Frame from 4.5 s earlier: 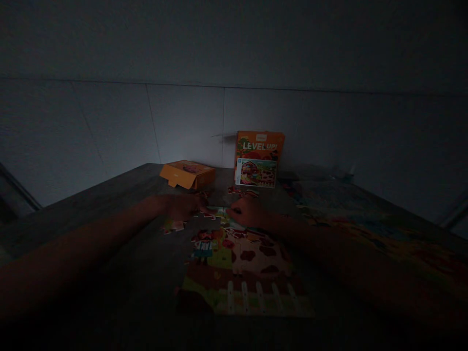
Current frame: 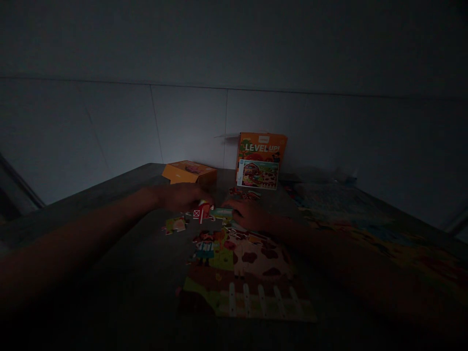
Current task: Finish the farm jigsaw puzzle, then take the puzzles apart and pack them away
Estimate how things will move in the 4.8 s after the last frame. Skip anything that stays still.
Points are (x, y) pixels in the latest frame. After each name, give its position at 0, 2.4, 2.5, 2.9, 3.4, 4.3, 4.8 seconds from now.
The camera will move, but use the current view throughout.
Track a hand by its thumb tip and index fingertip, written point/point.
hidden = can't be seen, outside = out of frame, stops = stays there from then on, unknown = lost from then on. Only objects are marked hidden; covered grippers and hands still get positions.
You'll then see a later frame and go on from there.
red barn door puzzle piece: (203, 212) (204, 216) (204, 216) (207, 219) stops
left hand: (201, 207)/(213, 214) (208, 226)/(208, 218) (205, 227)/(205, 220) (205, 232)/(206, 226) unknown
right hand: (234, 213)/(223, 208) (233, 213)/(224, 211) (233, 213)/(223, 211) (232, 213)/(223, 211) (232, 213)/(224, 211) (229, 226)/(223, 221) (229, 226)/(224, 224)

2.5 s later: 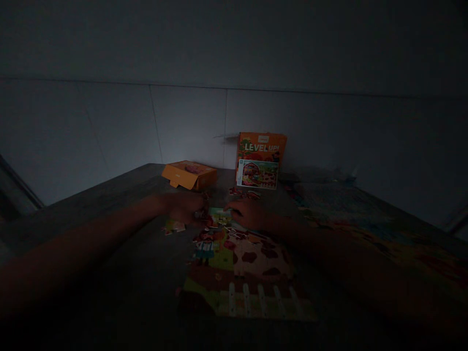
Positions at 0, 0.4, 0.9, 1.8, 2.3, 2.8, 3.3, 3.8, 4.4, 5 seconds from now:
right hand: (233, 213)/(224, 211) (232, 213)/(223, 211) (232, 213)/(224, 212) (230, 226)/(223, 221) (230, 226)/(225, 225) (233, 225)/(221, 219) (233, 225)/(222, 224) (234, 225)/(222, 203) (235, 225)/(223, 220) (232, 224)/(220, 214)

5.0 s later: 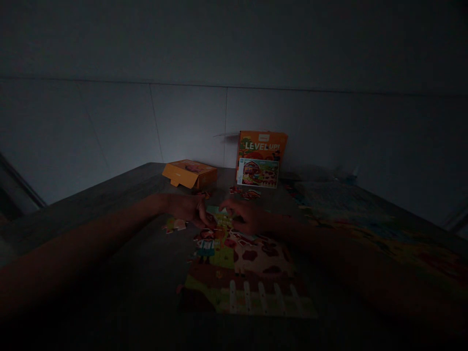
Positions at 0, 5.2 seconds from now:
partly assembled farm jigsaw puzzle: (246, 265) (254, 253)
red barn door puzzle piece: (210, 219) (218, 215)
right hand: (233, 223)/(220, 213) (249, 218)/(251, 212)

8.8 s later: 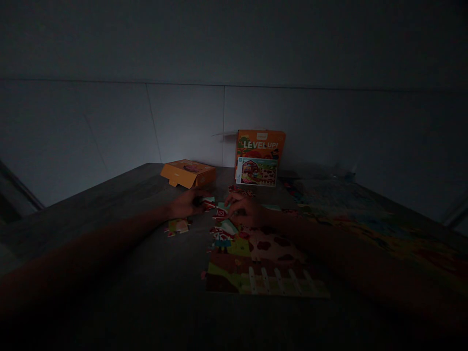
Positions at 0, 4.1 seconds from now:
right hand: (231, 221)/(227, 221) (249, 199)/(242, 197)

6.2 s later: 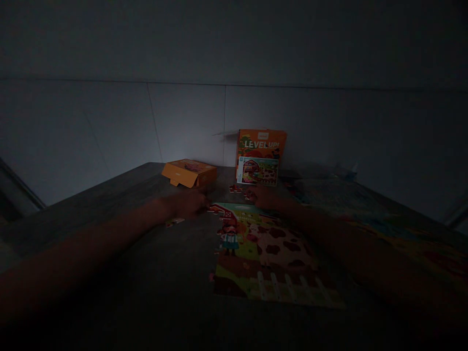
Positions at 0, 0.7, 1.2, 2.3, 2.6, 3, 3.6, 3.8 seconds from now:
red and yellow puzzle piece: (201, 209) hidden hidden hidden hidden (208, 223) stops
red barn window puzzle piece: (250, 196) (249, 195) (250, 194) (221, 203) (221, 204) (220, 214) stops
right hand: (250, 199)/(245, 197) (253, 200)/(245, 196) (251, 194)/(244, 185) (235, 207)/(225, 203) (235, 206)/(227, 206) (229, 214)/(222, 214) stops

